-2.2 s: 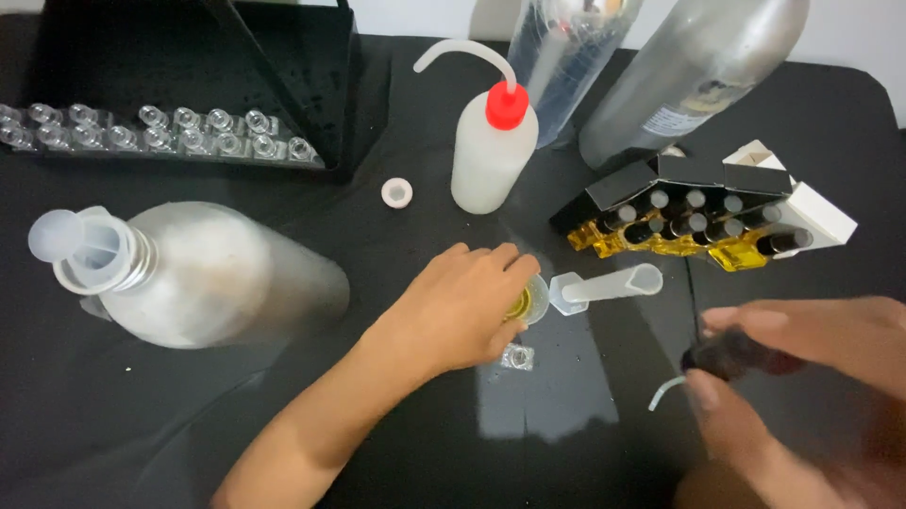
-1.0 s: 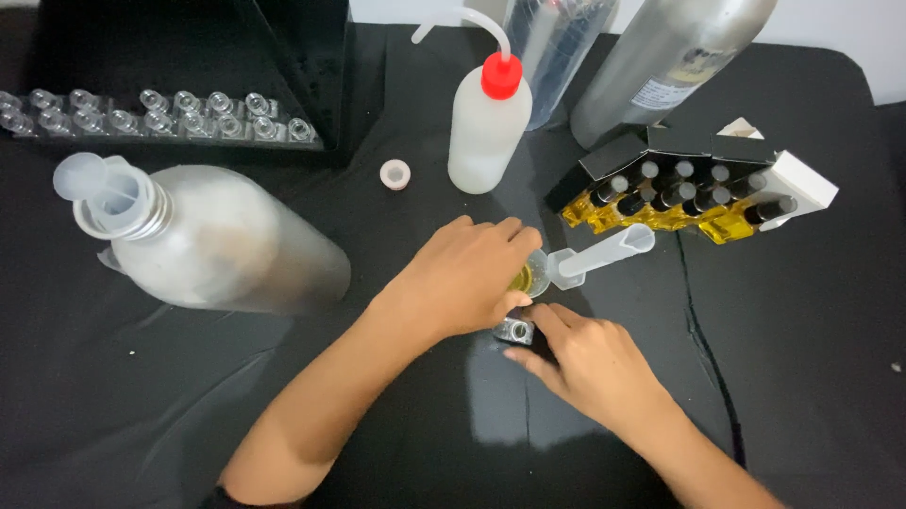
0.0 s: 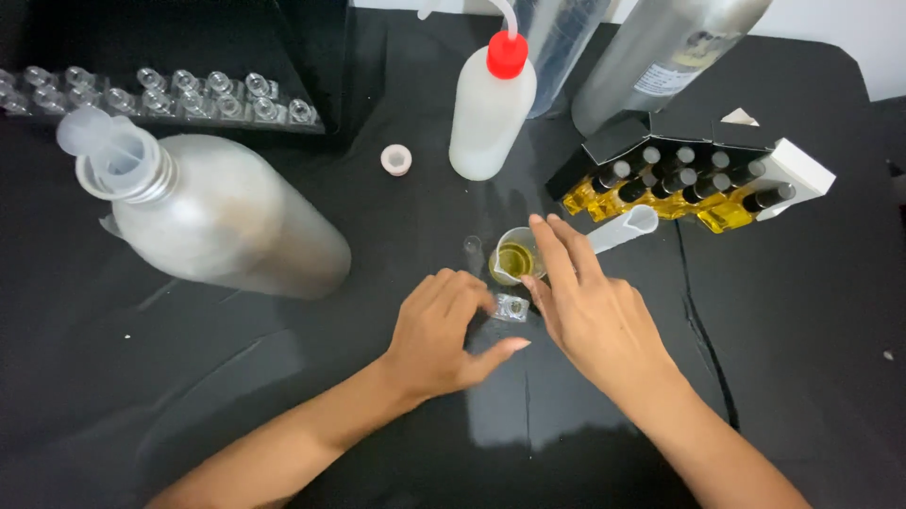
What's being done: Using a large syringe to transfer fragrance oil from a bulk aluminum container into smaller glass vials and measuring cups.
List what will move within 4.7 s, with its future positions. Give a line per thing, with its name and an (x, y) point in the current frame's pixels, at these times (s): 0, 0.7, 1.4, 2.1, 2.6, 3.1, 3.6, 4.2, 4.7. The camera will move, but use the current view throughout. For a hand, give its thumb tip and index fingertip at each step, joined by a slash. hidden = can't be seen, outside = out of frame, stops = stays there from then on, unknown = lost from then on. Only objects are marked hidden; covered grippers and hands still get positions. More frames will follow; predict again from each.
clear plastic measuring cup: (518, 257) (516, 256) (615, 212) (757, 116) (726, 118) (699, 119) (676, 127) (683, 123) (665, 130)
small square glass vial: (510, 307) (500, 312) (502, 187) (570, 203) (566, 198) (570, 206) (572, 212) (570, 210) (573, 219)
left hand: (526, 341)/(489, 312) (512, 318)/(492, 301) (543, 226)/(522, 150) (592, 228)/(589, 184) (583, 226)/(587, 182) (584, 234)/(589, 189) (584, 249)/(584, 197) (582, 248)/(572, 194) (583, 266)/(576, 204)
right hand: (530, 284)/(537, 226) (509, 282)/(511, 227) (581, 247)/(593, 149) (713, 152)/outside (661, 167)/(812, 21) (641, 172)/(756, 38) (630, 177)/(724, 51) (639, 170)/(742, 42) (625, 177)/(716, 51)

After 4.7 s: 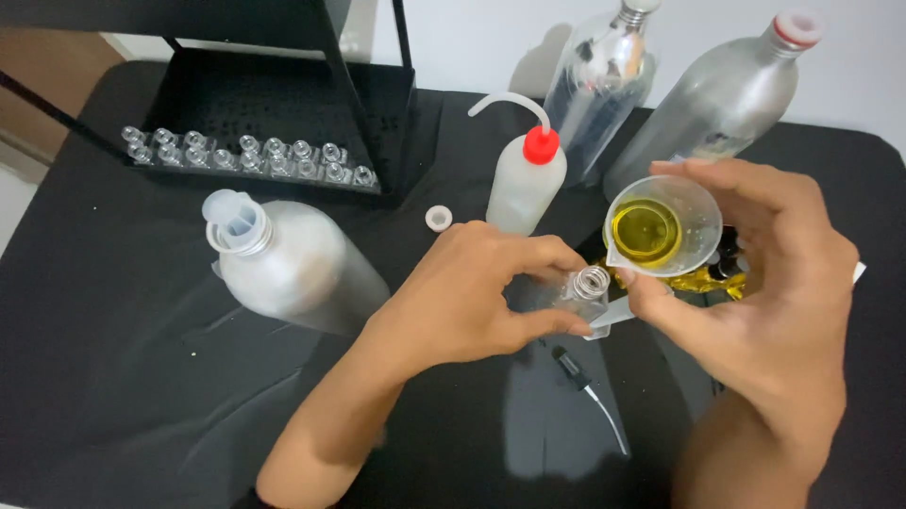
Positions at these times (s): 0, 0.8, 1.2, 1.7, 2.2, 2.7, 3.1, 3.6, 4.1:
small square glass vial: (582, 293) (569, 280) (566, 286) (569, 280) stops
left hand: (588, 335)/(586, 280) (580, 317)/(582, 268) (579, 314)/(583, 274) (582, 308)/(585, 271) stops
right hand: (627, 261)/(699, 171) (639, 254)/(701, 168) (638, 254)/(691, 173) (627, 259)/(671, 180) (622, 256)/(664, 183) (620, 248)/(670, 180) (631, 245)/(671, 175) (631, 250)/(657, 174) (636, 255)/(652, 177)

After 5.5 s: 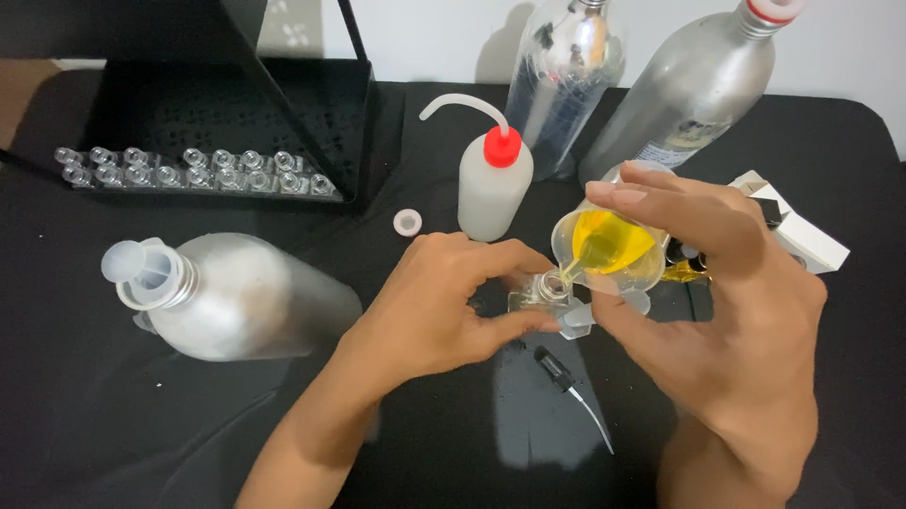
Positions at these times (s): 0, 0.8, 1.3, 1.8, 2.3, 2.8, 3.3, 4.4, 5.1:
right hand: (614, 266)/(618, 203) (608, 261)/(621, 205) (610, 265)/(617, 207) (612, 265)/(617, 209) (614, 264)/(621, 216) (611, 262)/(619, 222) (613, 262)/(618, 220) (618, 262)/(619, 227) (620, 265)/(615, 228)

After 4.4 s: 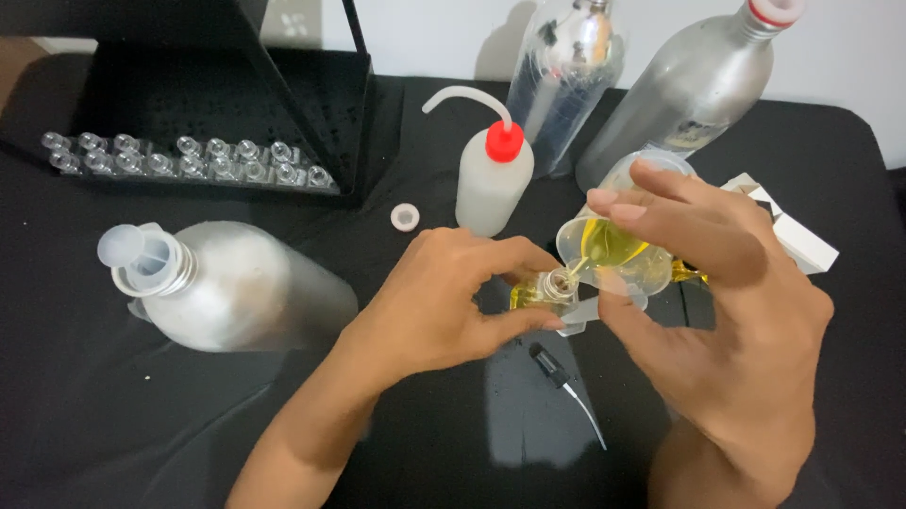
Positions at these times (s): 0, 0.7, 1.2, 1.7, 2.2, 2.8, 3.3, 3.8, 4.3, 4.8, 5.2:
clear plastic measuring cup: (621, 228) (622, 227) (626, 227) (627, 226) (627, 226) (627, 220) (626, 212) (617, 211) (639, 212) (651, 258) (514, 397)
small square glass vial: (545, 291) (547, 294) (546, 294) (546, 293) (545, 294) (544, 293) (546, 297) (546, 299) (549, 295) (526, 284) (488, 266)
left hand: (558, 322)/(555, 280) (559, 323)/(557, 280) (559, 323)/(554, 282) (559, 325)/(557, 279) (559, 327)/(555, 282) (558, 324)/(550, 280) (562, 332)/(557, 285) (564, 336)/(528, 307) (568, 330)/(561, 288) (548, 320)/(539, 269) (507, 285)/(496, 249)
right hand: (620, 257)/(624, 221) (622, 260)/(621, 222) (625, 263)/(624, 226) (617, 263)/(621, 237) (613, 261)/(610, 243) (606, 257)/(590, 267) (606, 245)/(585, 275) (583, 239)/(571, 272) (607, 249)/(634, 211) (598, 296)/(786, 147) (520, 444)/(491, 354)

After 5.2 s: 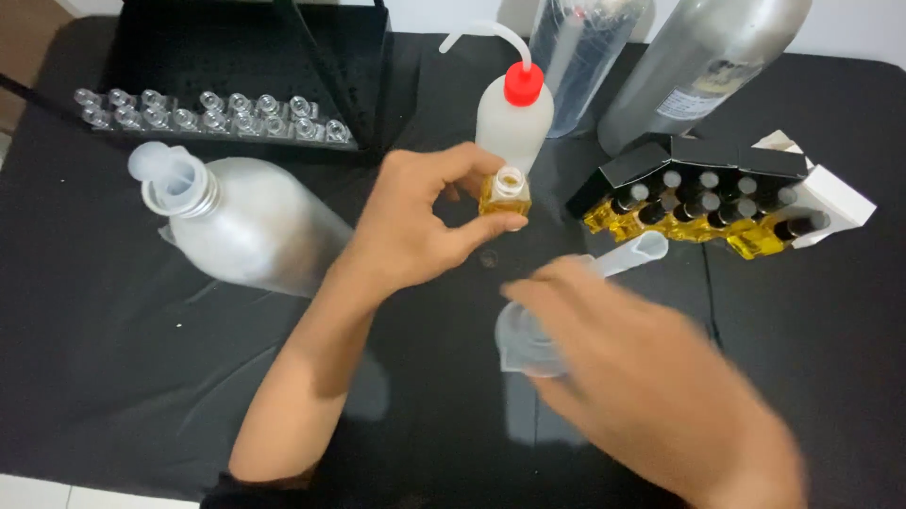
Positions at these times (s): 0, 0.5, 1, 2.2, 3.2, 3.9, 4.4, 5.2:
clear plastic measuring cup: (529, 339) (497, 331) (507, 330) stops
small square glass vial: (505, 195) (533, 238) stops
large plastic syringe: (173, 181) (173, 181) (173, 181) (178, 170) (185, 169) (171, 104) (287, 37) (658, 79)
left hand: (524, 222)/(514, 186) (543, 253)/(539, 237) (538, 256)/(531, 234) (166, 261)/(93, 176) (170, 255)/(116, 164) (33, 249)/outside (230, 261)/(45, 101) (154, 394)/outside
right hand: (534, 382)/(507, 295) (500, 361)/(482, 302) (507, 404)/(499, 305) (192, 262)/(180, 209) (213, 232)/(165, 178) (151, 138)/outside (232, 15)/outside (761, 39)/outside

